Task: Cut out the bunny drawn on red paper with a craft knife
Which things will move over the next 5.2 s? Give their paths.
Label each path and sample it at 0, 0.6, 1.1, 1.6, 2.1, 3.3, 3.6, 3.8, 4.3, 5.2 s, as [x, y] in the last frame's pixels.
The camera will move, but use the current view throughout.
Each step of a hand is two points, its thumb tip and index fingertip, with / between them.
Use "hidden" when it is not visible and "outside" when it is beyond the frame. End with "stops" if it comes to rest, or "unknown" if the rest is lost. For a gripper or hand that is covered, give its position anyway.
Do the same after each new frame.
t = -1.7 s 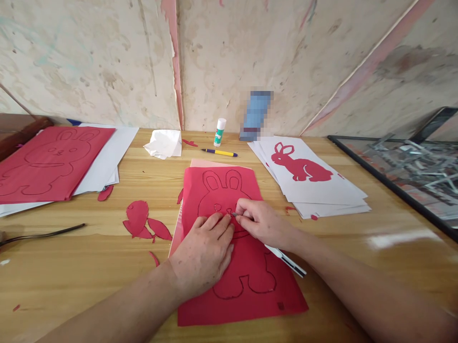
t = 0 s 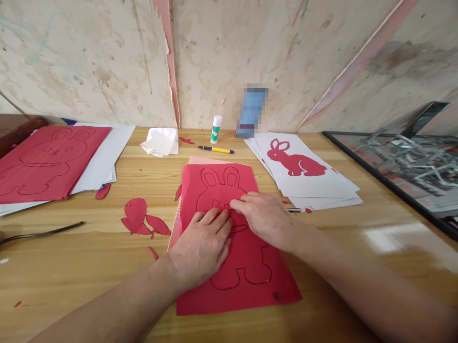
white and black craft knife: [290, 210] [286, 203] [287, 202] [290, 208] [268, 246] [280, 204] [280, 203] [279, 201] [277, 197] [278, 196]

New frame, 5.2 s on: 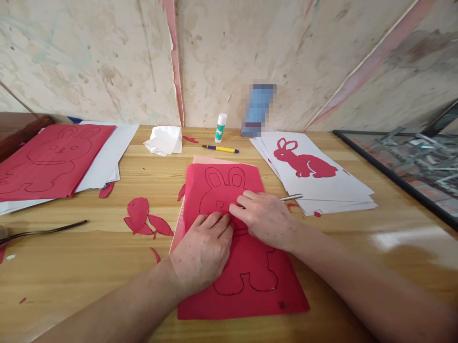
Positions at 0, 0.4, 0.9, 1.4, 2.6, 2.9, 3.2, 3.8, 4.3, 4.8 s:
white and black craft knife: [286, 198] [285, 197] [281, 193] [264, 241] [223, 208] [215, 205] [216, 206] hidden hidden hidden
left hand: [229, 239]/[235, 229] [229, 239]/[234, 230] [229, 240]/[234, 229] [229, 240]/[235, 226] [219, 215]/[228, 202] [210, 212]/[212, 203] [212, 211]/[212, 213] [213, 213]/[214, 209] [214, 213]/[213, 209] [210, 214]/[215, 203]
right hand: [246, 207]/[240, 216] [246, 208]/[240, 217] [245, 206]/[240, 215] [241, 206]/[247, 214] [240, 191]/[242, 191] [235, 196]/[232, 191] [230, 201]/[228, 194] stops

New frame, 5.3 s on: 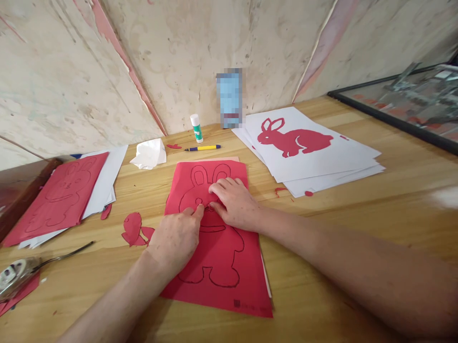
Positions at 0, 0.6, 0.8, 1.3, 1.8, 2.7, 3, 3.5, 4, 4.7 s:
left hand: [193, 219]/[201, 206] [197, 215]/[198, 214] [196, 215]/[196, 217] [192, 219]/[197, 215] [191, 224]/[196, 211] [186, 226]/[196, 208] [183, 226]/[197, 207] [180, 228]/[196, 208] [181, 222]/[192, 206] [182, 224]/[200, 206]

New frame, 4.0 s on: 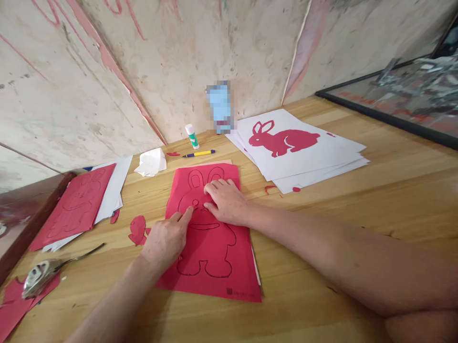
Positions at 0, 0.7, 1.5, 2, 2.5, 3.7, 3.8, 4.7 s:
white and black craft knife: hidden hidden hidden [186, 211] [195, 212] [233, 232] [232, 233] [233, 239]
left hand: [181, 222]/[191, 207] [181, 224]/[198, 208] [182, 223]/[197, 207] [186, 213]/[191, 206] [198, 206]/[204, 192] [193, 230]/[204, 219] stops
right hand: [206, 204]/[207, 196] [205, 203]/[206, 194] [205, 204]/[206, 195] [206, 204]/[206, 195] [193, 213]/[194, 205] [211, 216]/[215, 219] [211, 215]/[214, 220] [210, 213]/[212, 217]

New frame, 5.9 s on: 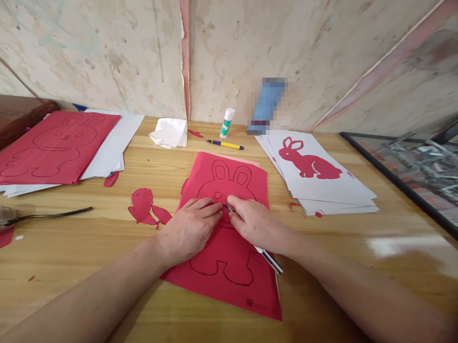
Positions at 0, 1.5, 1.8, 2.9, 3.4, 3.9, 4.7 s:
white and black craft knife: [255, 244] [232, 207] [296, 224] [297, 216] [294, 216] [236, 206] hidden
right hand: [233, 212]/[233, 216] [244, 210]/[239, 216] [245, 212]/[237, 218] [249, 212]/[236, 214] [249, 212]/[237, 215] [249, 211]/[245, 216] [245, 215]/[238, 217]

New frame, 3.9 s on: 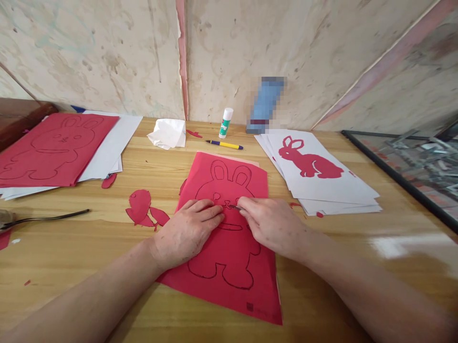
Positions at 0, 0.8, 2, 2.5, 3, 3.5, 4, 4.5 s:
white and black craft knife: [235, 207] hidden hidden hidden hidden hidden hidden [303, 201]
right hand: [249, 212]/[245, 216] [244, 216]/[237, 218] [245, 215]/[236, 217] [246, 216]/[238, 220] [247, 217]/[237, 219] [250, 218]/[236, 217] [253, 218]/[242, 221] [260, 206]/[247, 211]

